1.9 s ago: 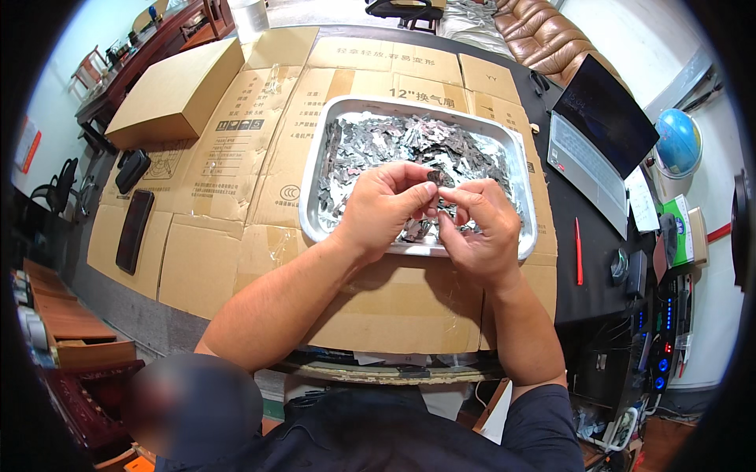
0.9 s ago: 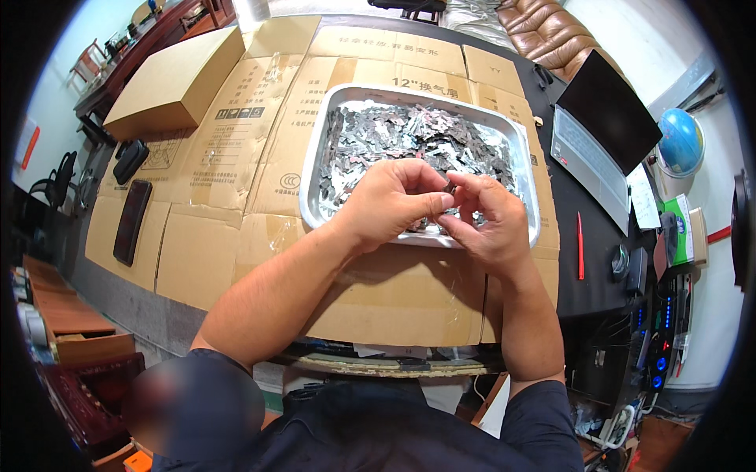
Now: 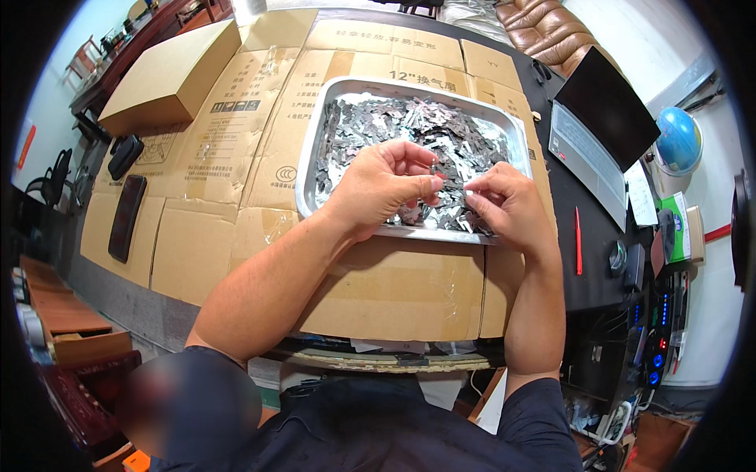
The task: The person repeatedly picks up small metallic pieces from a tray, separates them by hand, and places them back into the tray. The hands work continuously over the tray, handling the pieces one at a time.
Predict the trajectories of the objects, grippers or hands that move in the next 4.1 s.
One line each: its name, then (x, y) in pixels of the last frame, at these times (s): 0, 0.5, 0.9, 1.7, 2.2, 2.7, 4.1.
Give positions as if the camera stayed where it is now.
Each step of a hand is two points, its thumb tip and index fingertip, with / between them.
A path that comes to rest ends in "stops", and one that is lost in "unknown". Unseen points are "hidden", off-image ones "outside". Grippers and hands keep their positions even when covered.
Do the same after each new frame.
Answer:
small stack of thin metal pieces: (433, 171) (433, 174) (435, 177) (439, 169) (448, 171) (448, 176) (444, 186)
thin metal piece: hidden hidden (457, 203) (453, 170) hidden hidden hidden
left hand: (442, 183)/(436, 163) (440, 185)/(435, 169) (441, 190)/(436, 173) (442, 179)/(435, 165) (445, 183)/(440, 165) (445, 187)/(443, 171) (443, 194)/(443, 182)
right hand: (471, 200)/(471, 191) (462, 210)/(465, 202) (461, 201)/(466, 197) (453, 184)/(458, 180) (452, 191)/(453, 163) (450, 193)/(451, 177) (447, 191)/(449, 186)

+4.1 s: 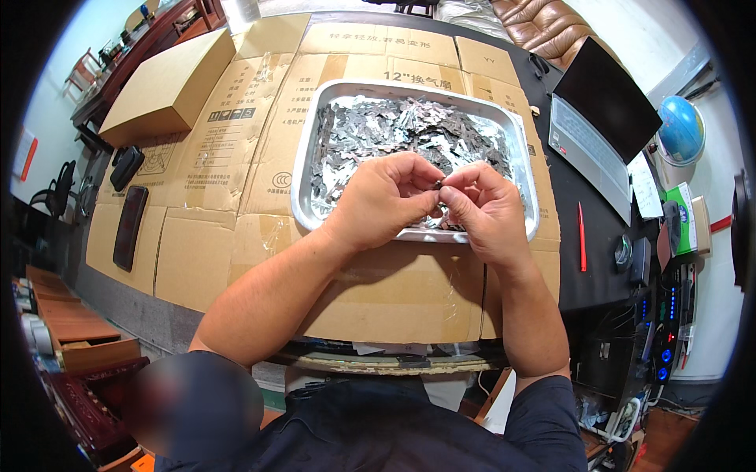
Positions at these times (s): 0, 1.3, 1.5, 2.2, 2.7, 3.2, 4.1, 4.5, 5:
small stack of thin metal pieces: (439, 186) (440, 184) (443, 182) (441, 180) (440, 185) (446, 195) (422, 163) (423, 163) (426, 169)
left hand: (438, 195)/(439, 182) (432, 175)/(438, 179) (435, 179)/(439, 180) (436, 186)/(438, 181) (440, 197)/(443, 187) (442, 206)/(438, 196) (426, 172)/(424, 161) (425, 174)/(423, 162) (432, 181)/(430, 167)
right hand: (442, 191)/(445, 186) (454, 180)/(462, 177) (455, 178)/(464, 175) (455, 180)/(459, 173) (444, 190)/(445, 172) (451, 196)/(449, 184) (451, 209)/(455, 195) (474, 179)/(479, 179) (464, 175)/(465, 172)

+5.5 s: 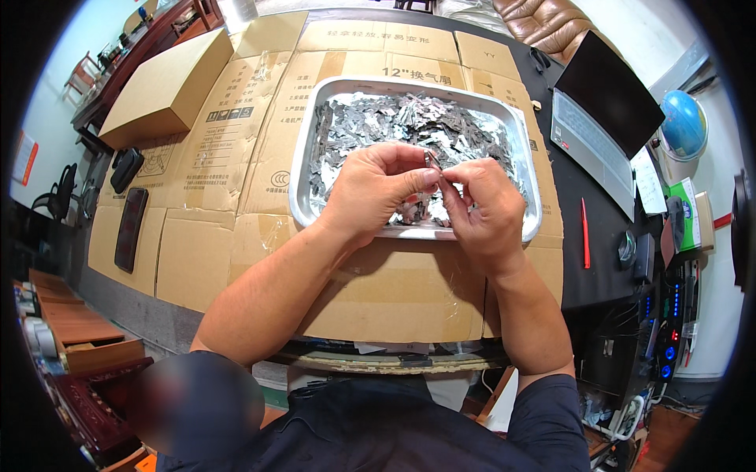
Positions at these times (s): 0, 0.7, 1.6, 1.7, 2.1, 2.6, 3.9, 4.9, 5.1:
small stack of thin metal pieces: (430, 163) (436, 178) (448, 183) (447, 180) (444, 185) (444, 183) (431, 181) (428, 171) (426, 169)
thin metal piece: hidden hidden hidden hidden hidden hidden hidden (485, 161) (466, 169)
left hand: (434, 172)/(432, 163) (437, 189)/(442, 175) (450, 200)/(443, 211) (449, 200)/(441, 209) (441, 196)/(424, 218) (439, 193)/(423, 219) (435, 199)/(441, 170) (430, 178)/(422, 164) (432, 181)/(425, 167)
right hand: (444, 182)/(447, 173) (440, 190)/(446, 162) (455, 175)/(455, 186) (450, 178)/(452, 188) (481, 154)/(470, 178) (461, 176)/(452, 167) (479, 169)/(473, 163) (486, 161)/(487, 169) (470, 163)/(470, 167)

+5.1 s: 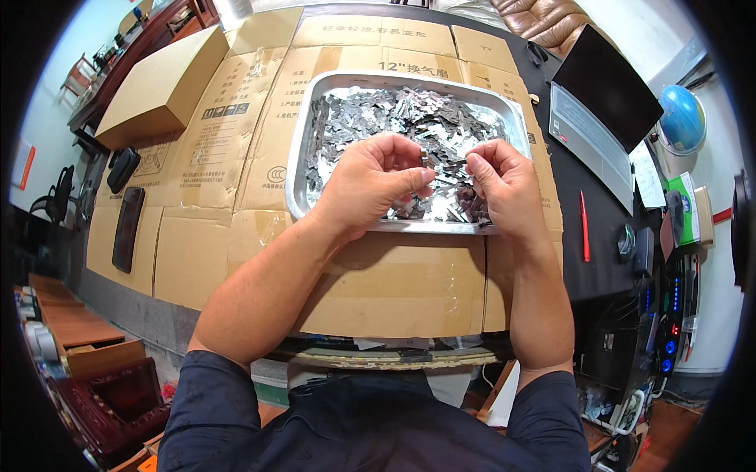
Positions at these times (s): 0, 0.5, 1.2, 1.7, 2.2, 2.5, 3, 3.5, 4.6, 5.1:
small stack of thin metal pieces: (424, 162) (430, 161) (435, 161) (438, 167) (441, 168) (441, 173) (439, 173) (436, 172) (432, 173) (433, 178)
thin metal piece: (464, 162) (447, 168) hidden hidden hidden hidden hidden hidden hidden hidden
left hand: (430, 174)/(423, 161) (434, 176)/(426, 159) (434, 174)/(429, 157) (435, 180)/(434, 159) (441, 179)/(441, 166) (443, 185)/(444, 174) (440, 184)/(445, 175) (440, 185)/(440, 177) (438, 185)/(445, 179) (433, 191)/(430, 173)
right hand: (468, 156)/(468, 160) (456, 164)/(453, 166) (444, 176)/(436, 176) (444, 179)/(439, 167) (451, 176)/(450, 175) (452, 172)/(453, 179) (449, 175)/(449, 166) (446, 180)/(442, 153) (432, 197)/(432, 156) (425, 209)/(434, 159)

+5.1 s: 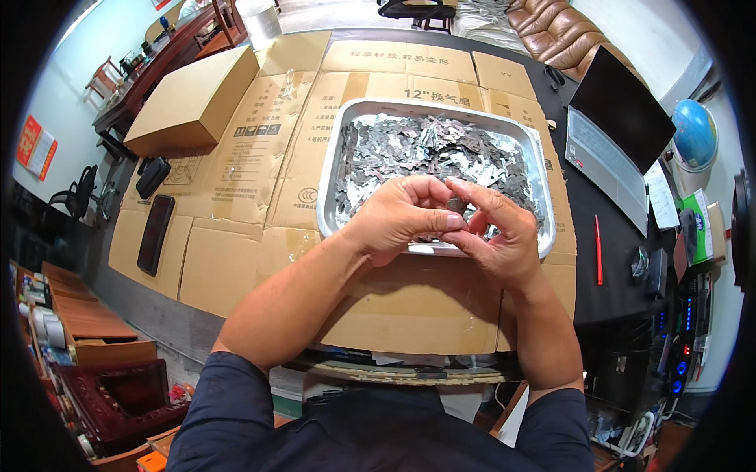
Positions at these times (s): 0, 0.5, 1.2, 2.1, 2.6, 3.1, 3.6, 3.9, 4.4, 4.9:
left hand: (454, 217)/(452, 200) (458, 221)/(454, 203) (445, 193)/(444, 170) (450, 197)/(449, 176) (451, 199)/(449, 175) (457, 225)/(468, 205) (451, 216)/(461, 199) (455, 214)/(462, 199) (459, 220)/(463, 189) (462, 226)/(468, 195)
right hand: (446, 234)/(456, 187) (449, 234)/(459, 192) (499, 188)/(499, 176) (488, 189)/(492, 189) (478, 204)/(479, 215) (473, 208)/(475, 220) (470, 202)/(468, 213) (472, 205)/(469, 205) (464, 204)/(465, 200) (464, 208)/(465, 212)

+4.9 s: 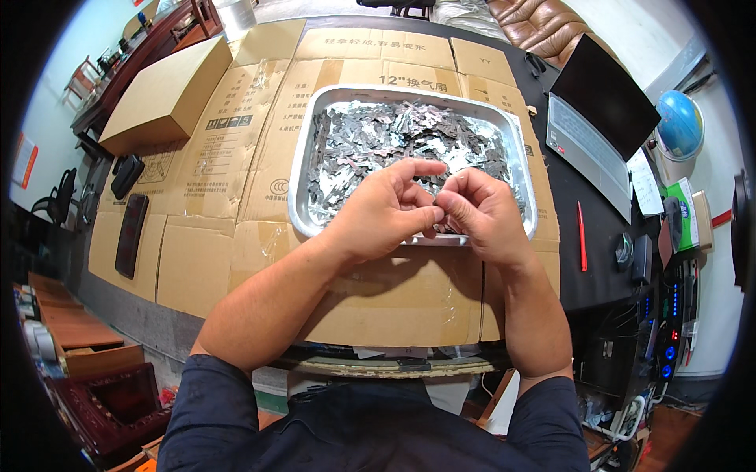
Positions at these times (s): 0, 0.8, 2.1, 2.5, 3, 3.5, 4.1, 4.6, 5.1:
small stack of thin metal pieces: (438, 204) (433, 200) (419, 181) (433, 173) (437, 175) (437, 182) (435, 191) stops
left hand: (439, 214)/(445, 182) (433, 205)/(425, 224) (427, 184)/(421, 209) (430, 190)/(423, 207) (433, 193)/(427, 208) (430, 200)/(434, 214) (431, 201)/(442, 193) (430, 207)/(434, 188) (431, 208)/(432, 194)
right hand: (441, 195)/(442, 199) (490, 154)/(484, 186) (473, 165)/(464, 173) (437, 200)/(445, 160) (431, 208)/(444, 164) (433, 211)/(440, 163) (423, 226)/(432, 176) (426, 225)/(430, 178) (423, 224)/(429, 182)

